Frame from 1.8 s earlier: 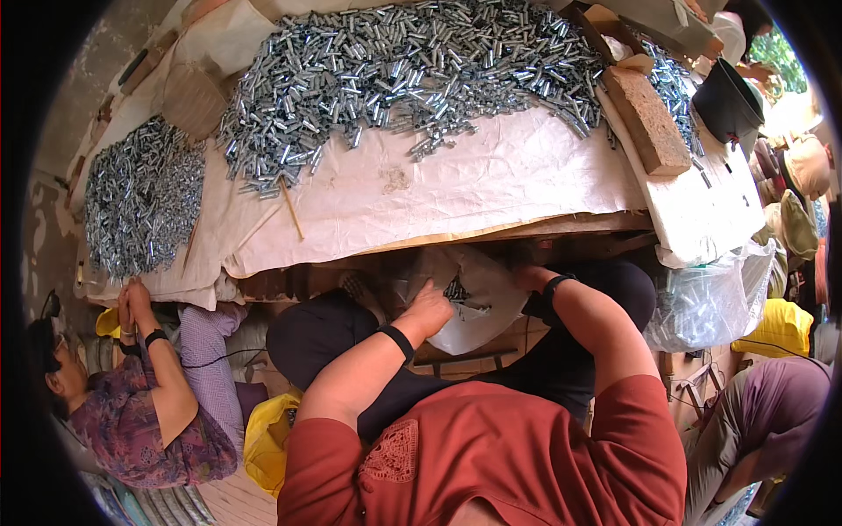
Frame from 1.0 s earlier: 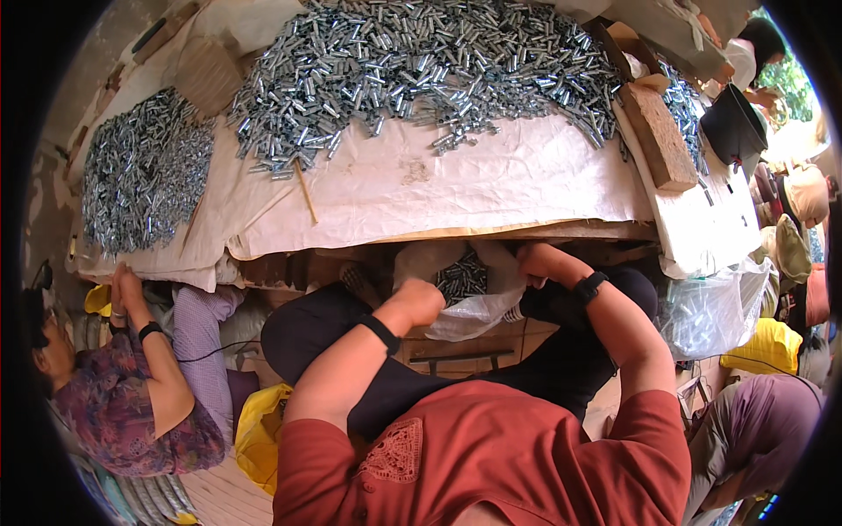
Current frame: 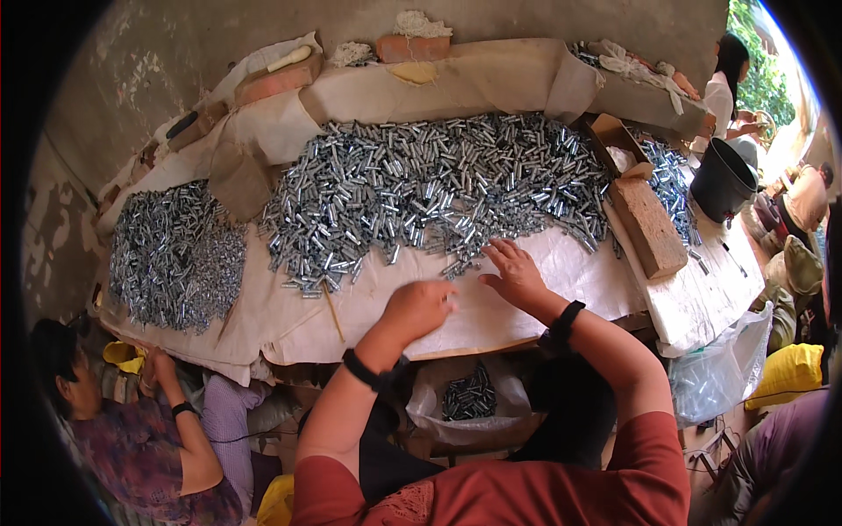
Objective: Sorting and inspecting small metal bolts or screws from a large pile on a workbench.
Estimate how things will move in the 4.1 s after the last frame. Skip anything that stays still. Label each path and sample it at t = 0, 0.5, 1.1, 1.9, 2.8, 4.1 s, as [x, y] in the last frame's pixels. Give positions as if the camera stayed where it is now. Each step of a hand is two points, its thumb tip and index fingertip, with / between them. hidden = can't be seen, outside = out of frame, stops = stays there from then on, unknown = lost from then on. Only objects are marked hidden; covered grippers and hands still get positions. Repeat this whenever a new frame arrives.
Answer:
handful of small metal plugs: hidden [464, 249] [450, 289] [469, 276] stops
silver metal sleeve: hidden hidden hidden [410, 305] [455, 321] hidden
left hand: [453, 307]/[453, 293] [463, 241]/[465, 227] [437, 294]/[437, 285] [417, 310]/[414, 296] [451, 319]/[449, 317] [464, 334]/[465, 328]
right hand: [484, 278]/[486, 248] [457, 271]/[468, 235] [461, 311]/[454, 290] [461, 309]/[469, 307] [471, 309]/[466, 314] [501, 294]/[498, 292]

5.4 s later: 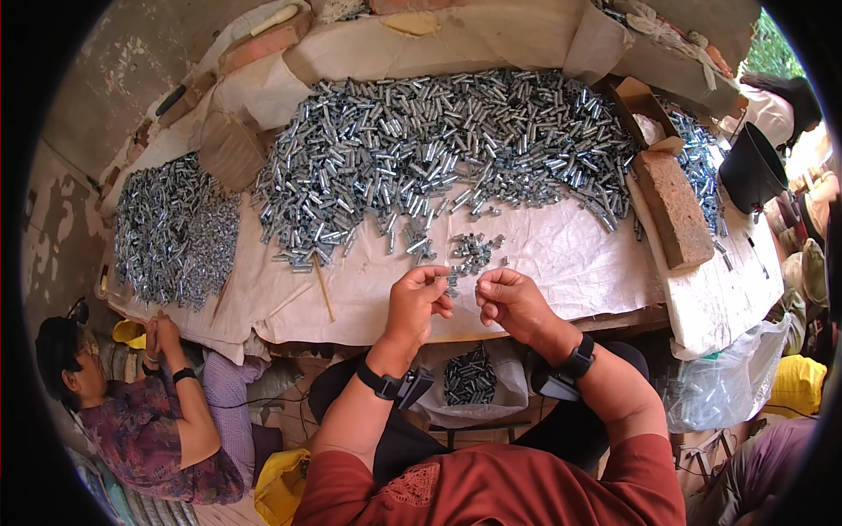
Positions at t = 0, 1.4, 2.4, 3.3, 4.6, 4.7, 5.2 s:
silver metal sleeve: [445, 284] [469, 305] hidden hidden hidden hidden hidden
left hand: [444, 279]/[445, 271] [464, 302]/[461, 301] [445, 285]/[442, 279] [469, 302]/[461, 293] [466, 306]/[467, 304] [467, 305]/[467, 304] [422, 264]/[414, 252]
right hand: [485, 282]/[482, 282] [472, 310]/[472, 311] [500, 273]/[496, 270] [484, 284]/[482, 286] [486, 277]/[487, 274] stops

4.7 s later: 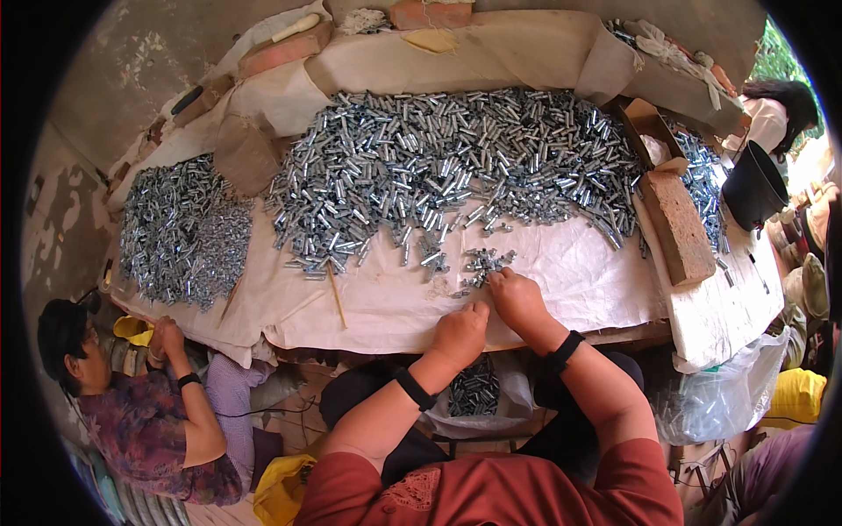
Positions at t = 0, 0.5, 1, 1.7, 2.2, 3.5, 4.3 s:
left hand: [478, 317]/[478, 316] [435, 276]/[428, 264] [478, 304]/[476, 296] [480, 311]/[479, 305] [477, 313]/[473, 310] [435, 289]/[436, 287] [470, 316]/[469, 309]
right hand: [497, 289]/[497, 285] [499, 292]/[501, 289] [496, 286]/[492, 290] [490, 295]/[487, 298] [486, 310]/[487, 309] [498, 286]/[494, 286] [486, 298]/[484, 303]

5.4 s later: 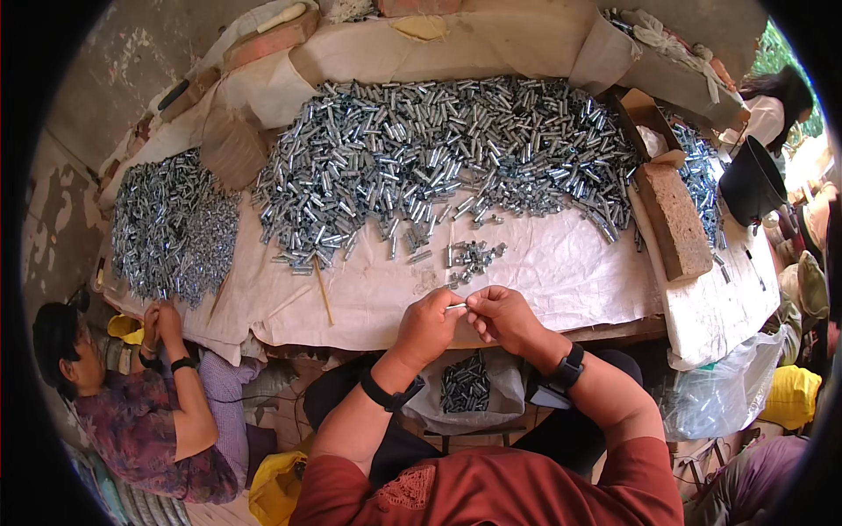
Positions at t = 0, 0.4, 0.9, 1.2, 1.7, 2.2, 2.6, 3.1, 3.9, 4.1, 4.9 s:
silver metal sleeve: [457, 306] [466, 305] [471, 326] [474, 340] hidden hidden hidden hidden hidden hidden hidden
silver metal sleeve: [420, 258] [420, 258] [420, 258] [420, 258] [438, 274] [459, 292] [460, 293] [455, 298] [474, 334] [479, 342] hidden
left hand: [462, 309]/[457, 303] [459, 307]/[458, 304] [467, 315]/[468, 311] [471, 342]/[476, 327] [420, 262]/[428, 250] [452, 286]/[449, 287] [454, 289]/[450, 289] [458, 293]/[453, 294] [466, 307]/[464, 303] [474, 310]/[466, 300] [461, 287]/[461, 281]
right hand: [472, 298]/[470, 302] [468, 311]/[473, 309] [483, 275]/[486, 267] [493, 275]/[493, 267] [482, 278]/[481, 278] [477, 283]/[470, 287] [479, 281]/[474, 286] [474, 289]/[469, 291] [487, 266]/[494, 263] [497, 270]/[502, 270] [489, 270]/[486, 274]

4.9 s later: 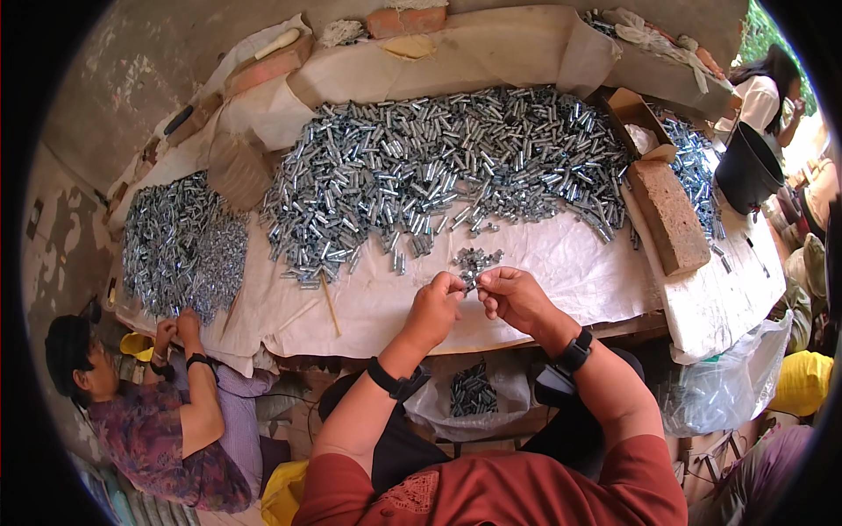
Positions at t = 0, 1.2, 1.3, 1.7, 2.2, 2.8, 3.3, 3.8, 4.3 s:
silver metal sleeve: [467, 285] [467, 304] hidden hidden hidden hidden hidden hidden hidden
silver metal sleeve: hidden hidden hidden hidden hidden [451, 296] [456, 296] [457, 297] [459, 313]
left hand: [460, 294]/[459, 289] [459, 311]/[459, 308] [462, 313]/[462, 310] [463, 317]/[463, 310] [405, 264]/[408, 248] [444, 288]/[442, 288] [447, 288]/[444, 290] [449, 291]/[446, 293] [451, 315]/[452, 309]
right hand: [484, 277]/[482, 281] [476, 305]/[474, 299] [483, 288]/[483, 279] [486, 282]/[487, 275] [480, 284]/[476, 278] [470, 286]/[466, 292] [477, 280]/[474, 287] [472, 287]/[472, 290] [463, 316]/[461, 319]

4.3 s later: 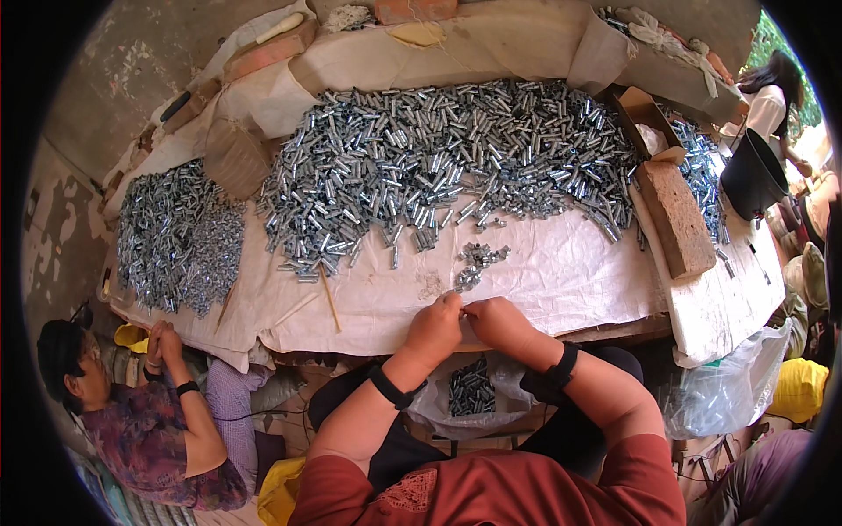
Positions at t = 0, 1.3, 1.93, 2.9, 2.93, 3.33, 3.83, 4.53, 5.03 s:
silver metal sleeve: hidden [418, 264] [455, 298] hidden hidden hidden hidden hidden hidden
left hand: [456, 313]/[456, 306] [421, 266]/[418, 255] [445, 289]/[443, 294] [458, 314]/[458, 314] [458, 316]/[459, 315] [456, 312]/[455, 294] [416, 267]/[421, 258] [461, 306]/[458, 298] [454, 305]/[452, 299]
right hand: [467, 314]/[465, 316] [474, 284]/[469, 283] [471, 286]/[465, 291] [484, 285]/[482, 279] [485, 282]/[484, 277] [489, 290]/[492, 289] [488, 279]/[490, 276] [477, 283]/[474, 287] [474, 288]/[474, 295]

